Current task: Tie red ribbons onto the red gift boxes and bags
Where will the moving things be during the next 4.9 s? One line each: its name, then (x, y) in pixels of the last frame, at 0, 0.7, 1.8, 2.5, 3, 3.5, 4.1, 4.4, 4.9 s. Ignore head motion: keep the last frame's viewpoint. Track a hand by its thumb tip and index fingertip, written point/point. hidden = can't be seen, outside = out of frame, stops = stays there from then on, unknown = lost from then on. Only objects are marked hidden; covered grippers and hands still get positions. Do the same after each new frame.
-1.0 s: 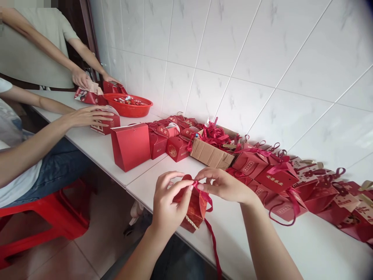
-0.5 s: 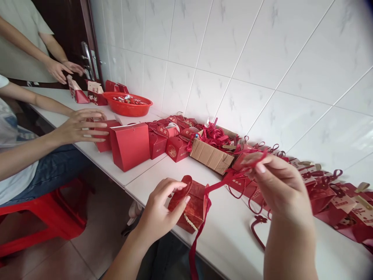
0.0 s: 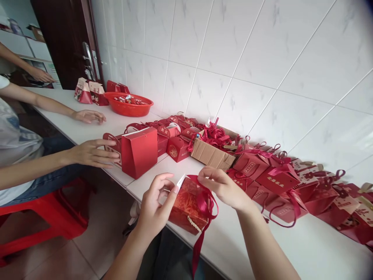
red satin ribbon: (205, 201) (204, 208) (178, 190) (212, 203) (211, 200) (207, 195) (209, 194) (204, 193) (202, 195)
left hand: (175, 187)/(174, 178) (183, 193)/(180, 182) (154, 183)/(151, 187) (186, 191)/(179, 202) (185, 192)/(177, 203) (184, 193)/(175, 203) (186, 195)/(177, 205) (187, 194)/(182, 202) (188, 192)/(181, 203)
right hand: (199, 177)/(203, 187) (189, 186)/(192, 195) (216, 212)/(217, 205) (219, 204)/(223, 202) (216, 205)/(222, 204) (226, 199)/(217, 198) (230, 204)/(232, 198) (213, 192)/(218, 199) (215, 204)/(216, 201)

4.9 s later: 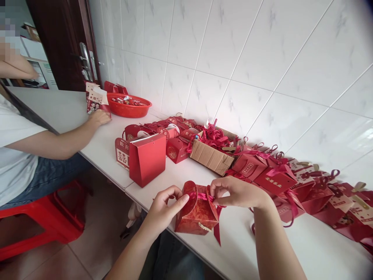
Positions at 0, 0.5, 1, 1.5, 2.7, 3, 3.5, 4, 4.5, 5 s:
left hand: (188, 194)/(181, 204) (188, 193)/(181, 206) (186, 191)/(179, 204) (183, 191)/(175, 203) (176, 191)/(166, 195) (164, 187)/(159, 187) (148, 183)/(146, 179) (147, 185)/(143, 182) (131, 186)/(132, 185) (168, 167)/(166, 162)
right hand: (215, 205)/(216, 202) (215, 211)/(219, 204) (211, 201)/(222, 202) (212, 205)/(224, 204) (225, 213)/(224, 208) (230, 207)/(236, 208) (235, 212)/(240, 209) (236, 206)/(247, 205) (246, 207)/(237, 211) (239, 186)/(236, 184)

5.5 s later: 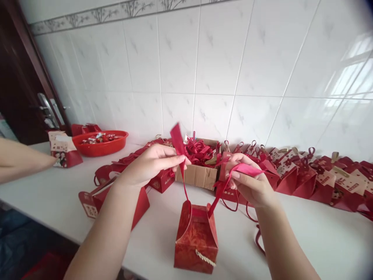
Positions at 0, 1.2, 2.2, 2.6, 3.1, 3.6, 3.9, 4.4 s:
red satin ribbon: (211, 208) (202, 140) (196, 148) (208, 146) (206, 150) (207, 153) (204, 153) (204, 156)
left hand: (185, 159)/(187, 164) (200, 144)/(200, 145) (197, 145)/(196, 145) (203, 147)/(204, 150) (207, 150)/(205, 151) (206, 153)/(204, 152) (204, 148)/(202, 151) (201, 158)/(203, 164)
right hand: (232, 173)/(233, 164) (215, 151)/(214, 147) (220, 148)/(221, 144) (217, 150)/(217, 144) (210, 153)/(211, 143) (209, 151)/(209, 158) (207, 152)/(209, 162) (207, 157)/(201, 156)

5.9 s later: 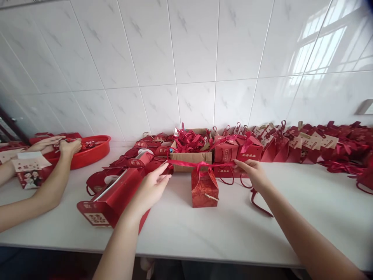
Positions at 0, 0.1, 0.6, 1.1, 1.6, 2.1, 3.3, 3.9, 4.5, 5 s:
small red patterned gift box with gold cord: (205, 190) (205, 190) (204, 190) (204, 190) (209, 190) (215, 196) (215, 197) (214, 197) (216, 197) (217, 199)
red satin ribbon: (202, 165) (203, 166) (203, 174) (204, 178) (210, 179) (215, 183) stops
left hand: (172, 178)/(169, 163) (172, 178)/(167, 163) (157, 169)/(161, 168) (166, 176)/(166, 174) (206, 178)/(201, 171) (211, 183)/(205, 177) (199, 171)/(202, 177) (198, 176)/(197, 179) (209, 185)/(209, 180) (211, 186)/(209, 181)

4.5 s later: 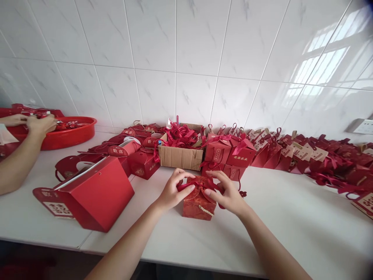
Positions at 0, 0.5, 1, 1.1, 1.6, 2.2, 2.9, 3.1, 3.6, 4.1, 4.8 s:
small red patterned gift box with gold cord: (199, 199) (199, 201) (199, 200) (199, 200) (199, 200) (199, 200) (198, 207) stops
red satin ribbon: (200, 184) (200, 186) (200, 186) (200, 186) (199, 186) (199, 187) (201, 190) (200, 189) (196, 188) (207, 179) (202, 189)
left hand: (193, 185)/(194, 179) (195, 187)/(194, 181) (198, 186)/(195, 187) (198, 184)/(194, 187) (194, 183)/(186, 190) (193, 184)/(186, 187) (176, 194)/(180, 172) (184, 194)/(184, 182) (172, 158)/(168, 157) (204, 134)/(196, 125) (199, 134)/(195, 138)
right hand: (205, 190)/(205, 175) (204, 194)/(203, 179) (206, 189)/(209, 192) (206, 188)/(210, 192) (206, 188)/(212, 195) (207, 189)/(213, 193) (217, 195)/(219, 194) (215, 198)/(215, 193) (246, 170)/(237, 167) (232, 142)/(233, 151) (238, 138)/(236, 153)

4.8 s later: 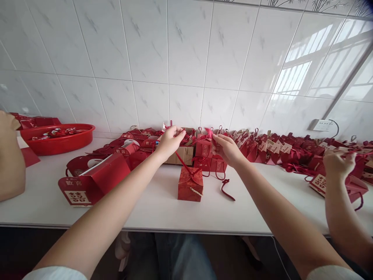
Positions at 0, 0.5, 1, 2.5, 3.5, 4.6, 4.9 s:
red satin ribbon: (191, 171) (192, 173) (194, 171) (187, 171) (190, 174) (191, 152) (191, 158)
left hand: (187, 133)/(185, 136) (191, 169)/(185, 176) (194, 167)/(194, 171) (182, 168)/(178, 174) (182, 170)/(178, 174) (193, 121)/(191, 121) (186, 121)/(189, 124)
right hand: (212, 134)/(214, 145) (191, 184)/(193, 168) (190, 185)/(192, 171) (189, 185)/(189, 172) (207, 172)/(207, 170) (197, 125)/(199, 121) (203, 126)/(204, 121)

